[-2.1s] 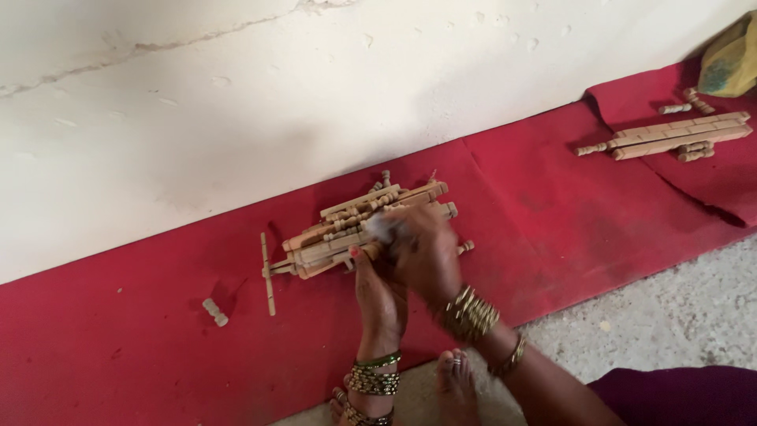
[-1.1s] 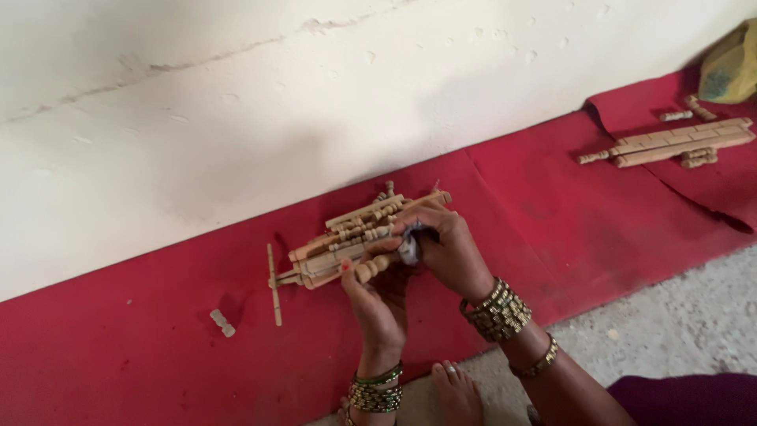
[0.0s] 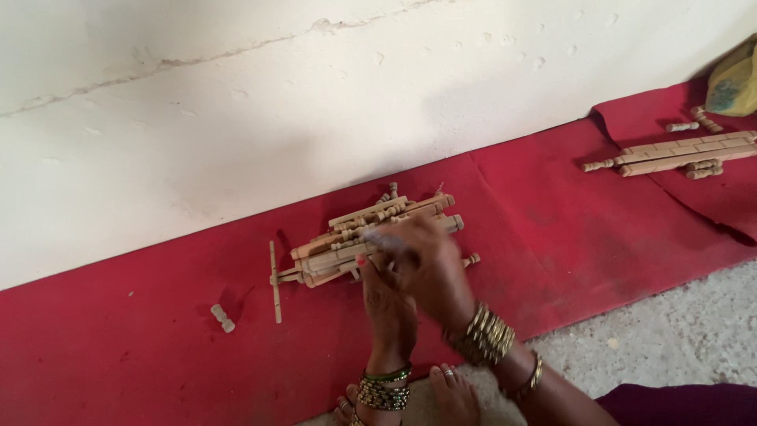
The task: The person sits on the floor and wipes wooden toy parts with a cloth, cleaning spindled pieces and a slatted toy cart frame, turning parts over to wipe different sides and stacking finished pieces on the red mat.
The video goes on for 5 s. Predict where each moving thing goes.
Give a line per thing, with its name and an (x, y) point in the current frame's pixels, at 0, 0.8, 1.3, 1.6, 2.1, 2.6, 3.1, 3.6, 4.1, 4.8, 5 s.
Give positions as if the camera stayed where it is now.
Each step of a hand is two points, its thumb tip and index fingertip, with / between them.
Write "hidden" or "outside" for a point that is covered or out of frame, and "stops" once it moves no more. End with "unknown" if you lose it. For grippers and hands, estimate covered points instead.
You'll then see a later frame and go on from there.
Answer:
grey-white cloth: (384, 241) (361, 249) (382, 233) (371, 251) (405, 247) (408, 229) (360, 244) (405, 240) (353, 291) (400, 246) (404, 240)
tan turned wooden spindle: hidden hidden (376, 260) (371, 262) (363, 265) (381, 263) (359, 276) (383, 272) (383, 275) (384, 279) (381, 261)
left hand: (371, 263)/(400, 243) (338, 266)/(384, 240) (346, 260)/(387, 248) (368, 261)/(394, 232) (332, 258)/(374, 243) (352, 253)/(393, 243) (349, 257)/(372, 240) (354, 247)/(383, 231) (318, 256)/(355, 236) (339, 256)/(358, 224) (347, 250)/(360, 223)
right hand: (391, 236)/(369, 229) (369, 256)/(369, 241) (398, 235)/(393, 226) (371, 261)/(365, 262) (422, 249)/(393, 225) (402, 241)/(392, 225) (366, 268)/(357, 266) (398, 239)/(393, 227) (353, 302)/(347, 287) (397, 238)/(396, 227) (402, 250)/(395, 232)

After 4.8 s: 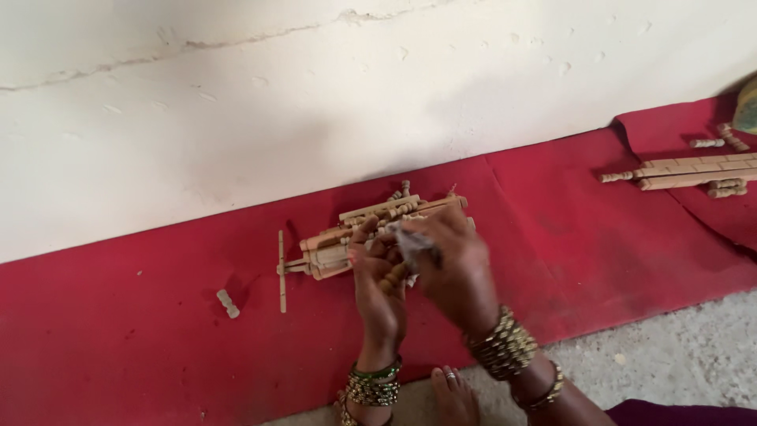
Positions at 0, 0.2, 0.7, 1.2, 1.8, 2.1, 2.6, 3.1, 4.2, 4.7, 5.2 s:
grey-white cloth: (413, 245) (418, 239) (394, 257) (359, 277) (389, 287) hidden hidden hidden (395, 270) (406, 253) (360, 253)
tan turned wooden spindle: (394, 277) (393, 259) hidden hidden (361, 273) (380, 288) (353, 242) (358, 236) stops
pale turned wooden spindle: (412, 280) (412, 280) (412, 280) (412, 280) (412, 280) (412, 280) hidden hidden (375, 253) (382, 247) hidden
left hand: (351, 251)/(371, 220) (359, 245)/(374, 219) (340, 251)/(367, 261) (324, 254)/(373, 243) (300, 268)/(351, 258) (345, 267)/(389, 265) (325, 272)/(345, 265) (331, 271)/(348, 263) (364, 259)/(386, 255) (367, 254)/(394, 249) (352, 251)/(382, 233)
right hand: (410, 237)/(410, 226) (414, 250)/(409, 230) (405, 265)/(394, 250) (348, 290)/(351, 280) (375, 299)/(385, 296) (389, 291)/(388, 287) (368, 244)/(369, 238) (412, 278)/(406, 267) (381, 279)/(377, 264) (394, 246)/(397, 246) (375, 267)/(358, 254)

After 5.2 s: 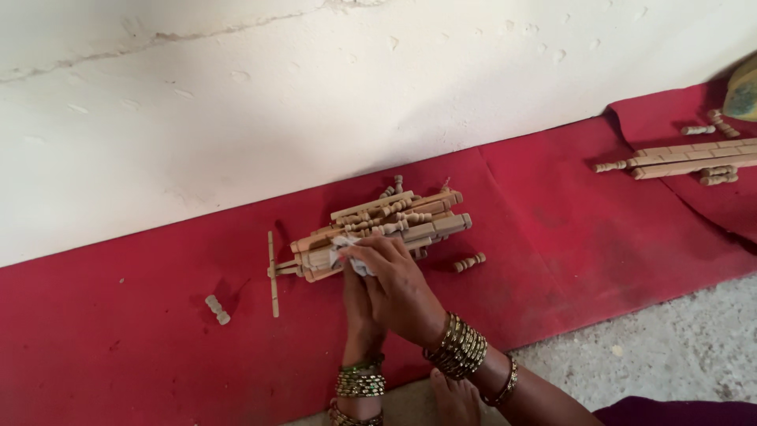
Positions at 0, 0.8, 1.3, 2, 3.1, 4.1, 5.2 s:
grey-white cloth: (354, 254) (380, 242) (403, 238) (401, 225) (419, 232) (411, 225) (384, 242)
pale turned wooden spindle: hidden hidden (377, 262) (376, 259) (395, 252) (394, 256) (375, 266)
left hand: (345, 253)/(376, 232) (335, 250)/(366, 236) (356, 260)/(384, 242) (342, 256)/(384, 240) (368, 254)/(402, 228) (355, 256)/(401, 232) (343, 250)/(371, 227)
right hand: (370, 269)/(352, 256) (402, 241)/(395, 238) (413, 230)/(415, 219) (411, 231)/(398, 202) (416, 221)/(404, 224) (419, 221)/(412, 215) (387, 244)/(378, 236)

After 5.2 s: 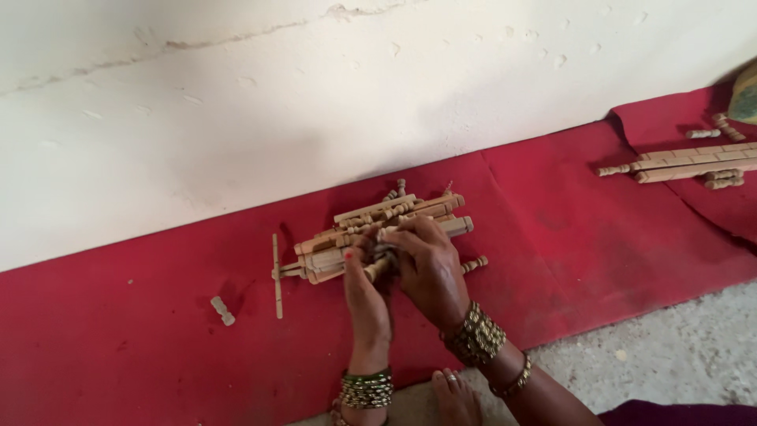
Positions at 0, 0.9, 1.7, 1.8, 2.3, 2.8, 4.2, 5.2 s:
grey-white cloth: (386, 244) (404, 258) (373, 267) (393, 247) (362, 262) (410, 262) (384, 194) (394, 258)
pale turned wooden spindle: (377, 267) (381, 264) (374, 260) (373, 259) (383, 263) (389, 265) (355, 222) (355, 222)
left hand: (346, 252)/(374, 230) (348, 251)/(383, 231) (337, 259)/(379, 231) (346, 246)/(396, 247) (334, 257)/(385, 235) (363, 267)/(403, 261) (342, 276)/(359, 267) (364, 266)/(380, 259)
right hand: (389, 246)/(380, 237) (395, 258)/(388, 243) (383, 267)/(373, 250) (398, 238)/(391, 231) (371, 257)/(364, 258) (405, 263)/(403, 257) (381, 191)/(376, 188) (393, 271)/(386, 258)

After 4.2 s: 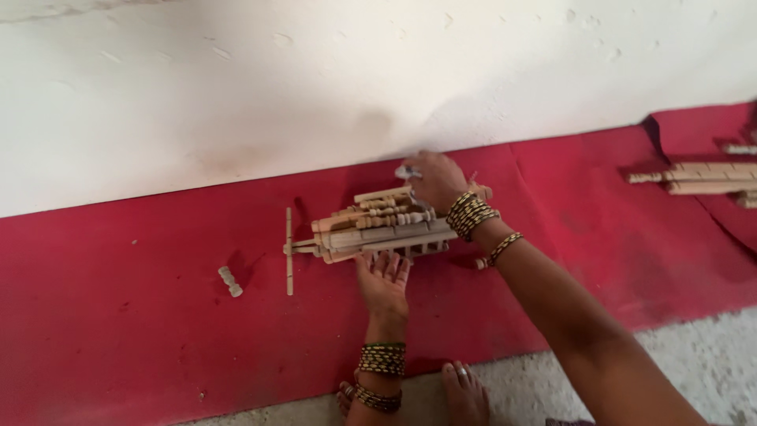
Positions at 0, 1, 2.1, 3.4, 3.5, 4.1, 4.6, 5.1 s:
grey-white cloth: (409, 178) (414, 245) (371, 272) (408, 228) (403, 235) (373, 251) (419, 219) (398, 218)
left hand: (355, 258)/(372, 250) (379, 250)/(395, 244) (361, 243)/(391, 218) (367, 241)/(398, 226) (370, 243)/(401, 231) (376, 241)/(411, 221) (379, 235)/(407, 220) (371, 242)/(401, 225)
right hand: (407, 174)/(401, 170) (412, 258)/(406, 244) (376, 271)/(371, 257) (416, 225)/(416, 222) (411, 231)/(408, 224) (385, 264)/(380, 257) (438, 216)/(427, 199) (425, 222)/(418, 209)

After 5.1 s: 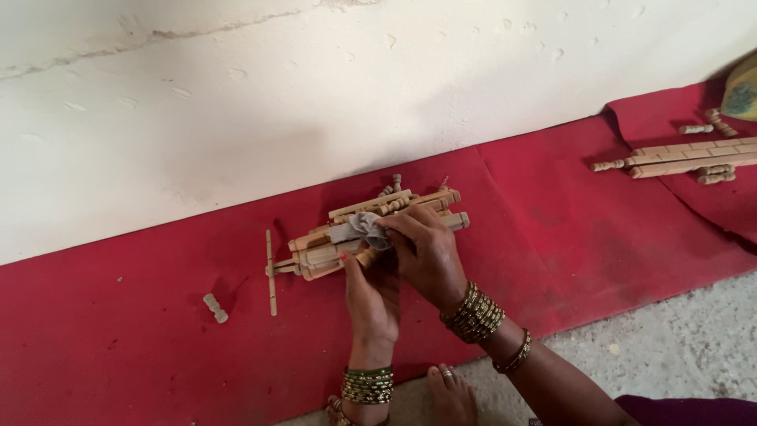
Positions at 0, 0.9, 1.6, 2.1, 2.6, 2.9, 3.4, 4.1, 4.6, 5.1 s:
grey-white cloth: (364, 230) (394, 260) (366, 252) (376, 244) (374, 261) (371, 262) (367, 265) (363, 268) (371, 239) (379, 208)
tan turned wooden spindle: (346, 236) (346, 236) (346, 236) (346, 236) (346, 236) (346, 236) (346, 236) (346, 236) (355, 231) (357, 204)
brown turned wooden spindle: (368, 257) (358, 267) (365, 272) (368, 271) (364, 276) (365, 284) (383, 213) (397, 203) stops
left hand: (344, 255)/(373, 236) (333, 258)/(373, 255) (360, 250)/(359, 235) (330, 257)/(369, 237) (342, 253)/(363, 233) (341, 272)/(373, 260) (322, 278)/(339, 268) (322, 276)/(338, 266) (326, 275)/(340, 266) (328, 261)/(338, 253)
right hand: (390, 230)/(382, 219) (406, 231)/(392, 225) (367, 250)/(357, 234) (377, 241)/(378, 237) (377, 265)/(368, 249) (368, 287)/(356, 270) (386, 210)/(384, 203) (352, 243)/(338, 228) (373, 217)/(367, 203) (378, 193)/(364, 180)

